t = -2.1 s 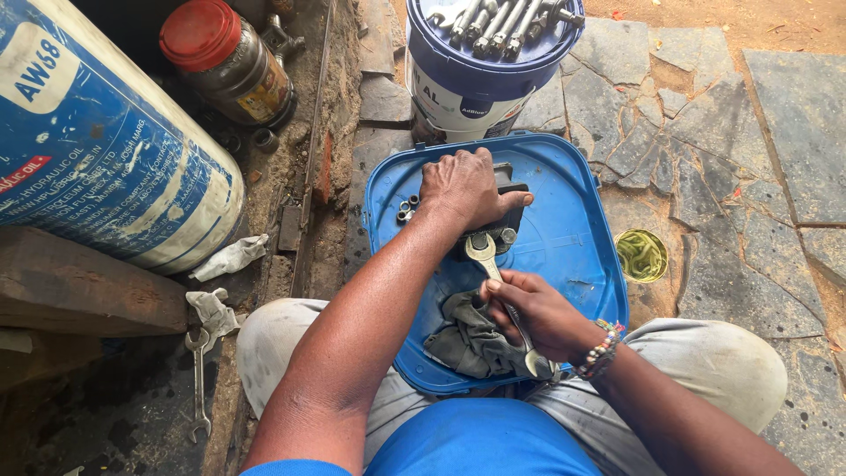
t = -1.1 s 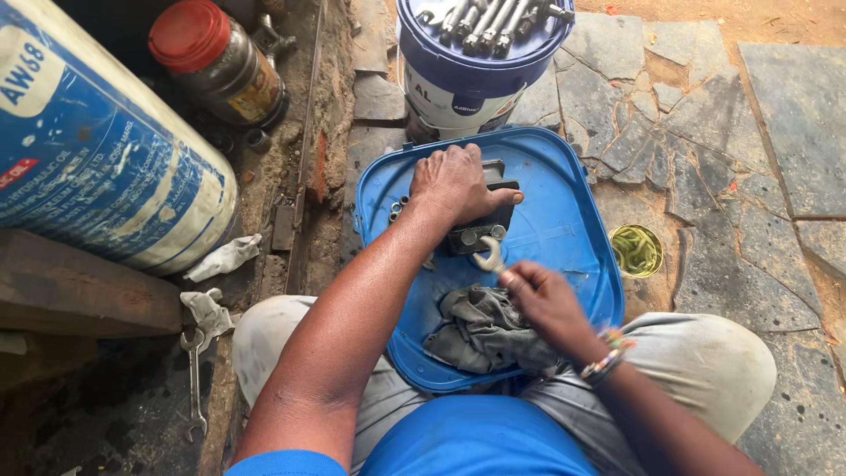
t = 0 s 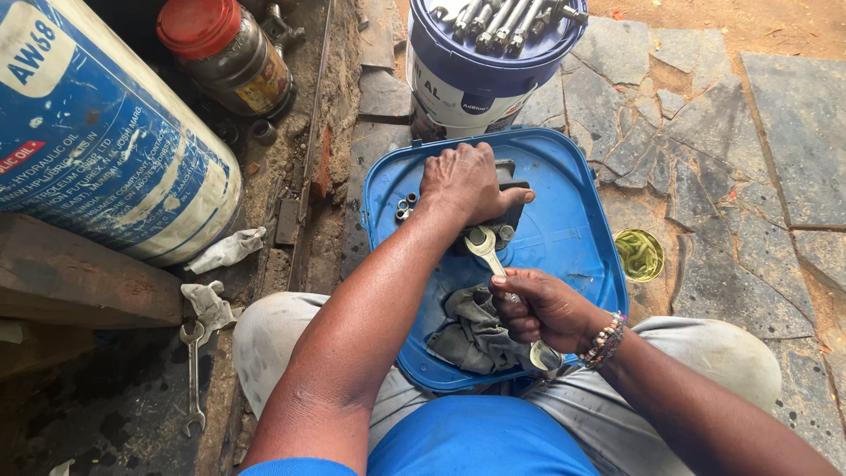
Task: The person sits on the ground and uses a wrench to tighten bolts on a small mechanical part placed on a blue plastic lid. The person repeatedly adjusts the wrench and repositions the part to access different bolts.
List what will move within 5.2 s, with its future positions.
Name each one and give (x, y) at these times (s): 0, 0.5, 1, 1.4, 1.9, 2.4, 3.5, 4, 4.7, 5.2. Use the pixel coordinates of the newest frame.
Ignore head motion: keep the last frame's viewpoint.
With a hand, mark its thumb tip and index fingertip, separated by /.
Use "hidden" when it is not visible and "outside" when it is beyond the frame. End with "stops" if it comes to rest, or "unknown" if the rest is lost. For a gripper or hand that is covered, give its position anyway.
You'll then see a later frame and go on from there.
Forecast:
silver open-ended wrench: (512, 299) (467, 293) (489, 323) (491, 293) (496, 288) (502, 284) (499, 285) (496, 292) (497, 298) (496, 299)
left hand: (534, 202)/(479, 163) (536, 208)/(488, 166) (546, 203)/(497, 161) (532, 201)/(475, 168) (517, 191)/(459, 165) (518, 193)/(459, 169) (523, 202)/(462, 175) (519, 204)/(471, 172) (520, 222)/(474, 177) (520, 223)/(470, 175)
right hand: (496, 282)/(508, 293) (470, 263)/(472, 284) (491, 275)/(467, 299) (479, 275)/(468, 281) (486, 267)/(470, 243) (495, 269)/(475, 246) (491, 272)/(470, 252) (488, 274)/(468, 261) (488, 311)/(475, 313) (493, 317)/(474, 311)

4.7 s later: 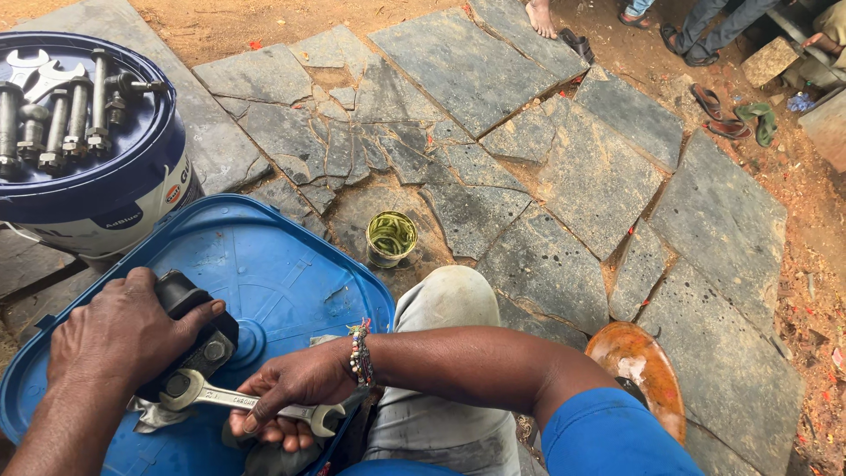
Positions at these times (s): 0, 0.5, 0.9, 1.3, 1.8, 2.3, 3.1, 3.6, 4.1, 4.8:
silver open-ended wrench: (251, 403) (246, 408) (246, 408) (241, 416) (238, 418) (238, 421) (237, 420) (217, 442) (179, 473) (271, 354)
black metal part with two bolts: (189, 333) (190, 333) (189, 331) (188, 332) (187, 332) (188, 332) (187, 334) (164, 355) (158, 348) (180, 324)
left hand: (222, 314)/(145, 303) (226, 314)/(139, 304) (226, 314)/(139, 306) (228, 318)/(141, 313) (231, 319)/(143, 309) (230, 319)/(144, 313) (234, 317)/(146, 310) (206, 330)/(123, 318) (223, 331)/(153, 300) (217, 305)/(148, 296)
right hand: (246, 427)/(240, 435) (251, 432)/(233, 438) (252, 431)/(232, 441) (240, 445)/(240, 442) (232, 449)/(239, 444) (230, 451)/(237, 445) (229, 452)/(236, 446) (208, 468)/(220, 456) (186, 458)/(203, 467) (249, 362)/(268, 361)

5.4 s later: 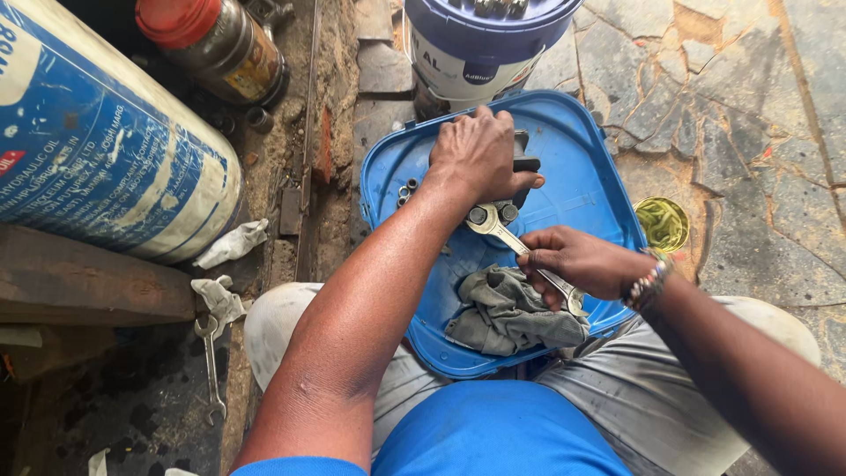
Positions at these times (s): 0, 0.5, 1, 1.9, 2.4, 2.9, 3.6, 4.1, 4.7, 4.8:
silver open-ended wrench: (530, 258) (526, 270) (498, 275) (561, 206) (574, 204) (548, 142) (537, 218) (473, 273) (612, 207) (607, 200)
black metal part with two bolts: (500, 181) (513, 189) (503, 181) (501, 187) (500, 179) (498, 170) (487, 169) (464, 195) (464, 192) (469, 190)
left hand: (541, 188)/(492, 133) (552, 207)/(504, 165) (548, 191)/(494, 147) (551, 170)/(507, 135) (536, 173)/(493, 125) (515, 155)/(475, 98) (513, 196)/(427, 139) (471, 184)/(460, 102) (471, 182)/(484, 124) (470, 182)/(486, 125)
right hand: (516, 263)/(527, 276) (502, 275)/(508, 282) (488, 273)/(491, 284) (553, 209)/(553, 212) (563, 203)/(563, 208) (512, 181)/(524, 137) (522, 182)/(509, 194) (495, 222)/(458, 249) (586, 208)/(590, 217) (584, 200)/(593, 199)

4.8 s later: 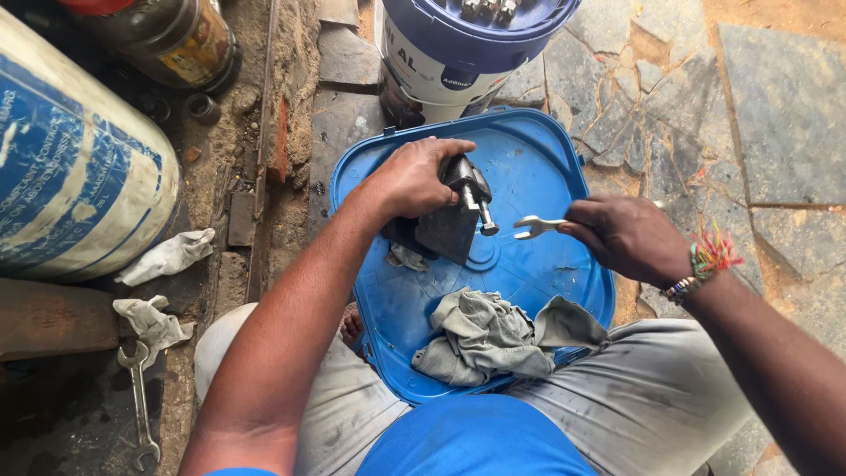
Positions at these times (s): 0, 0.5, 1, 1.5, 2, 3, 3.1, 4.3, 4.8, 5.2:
silver open-ended wrench: (586, 230) (565, 215) (557, 228) (552, 229) (544, 234) (559, 241) (553, 236) (558, 218) (555, 218) (559, 226)
left hand: (449, 203)/(468, 142) (447, 200)/(452, 133) (455, 201)/(451, 138) (456, 201)/(446, 140) (449, 200)/(453, 148) (443, 189)/(457, 134) stops
right hand: (564, 229)/(571, 227) (539, 230)/(549, 224) (527, 236)/(538, 230) (527, 241)/(544, 237) (514, 243)/(541, 244) (528, 239)/(541, 251) (524, 237)/(538, 245) (515, 233)/(526, 227) (513, 234)/(525, 227) (525, 235)/(530, 227)

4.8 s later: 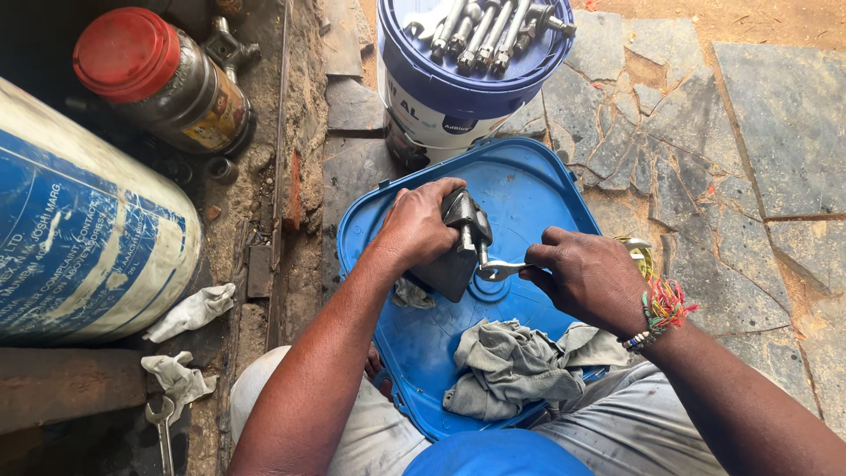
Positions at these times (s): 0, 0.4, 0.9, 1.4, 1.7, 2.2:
silver open-ended wrench: (562, 260) (567, 268) (562, 267) (563, 252) (559, 227) (548, 229)
left hand: (451, 238)/(460, 183) (451, 241)/(458, 184) (449, 241)/(458, 180) (441, 252)/(428, 186) (450, 251)/(440, 188) (450, 252)/(444, 190)
right hand: (522, 279)/(533, 270) (533, 279)/(537, 270) (543, 271)/(546, 258) (529, 253)/(536, 255) (509, 244)/(525, 240) (498, 247)/(511, 242)

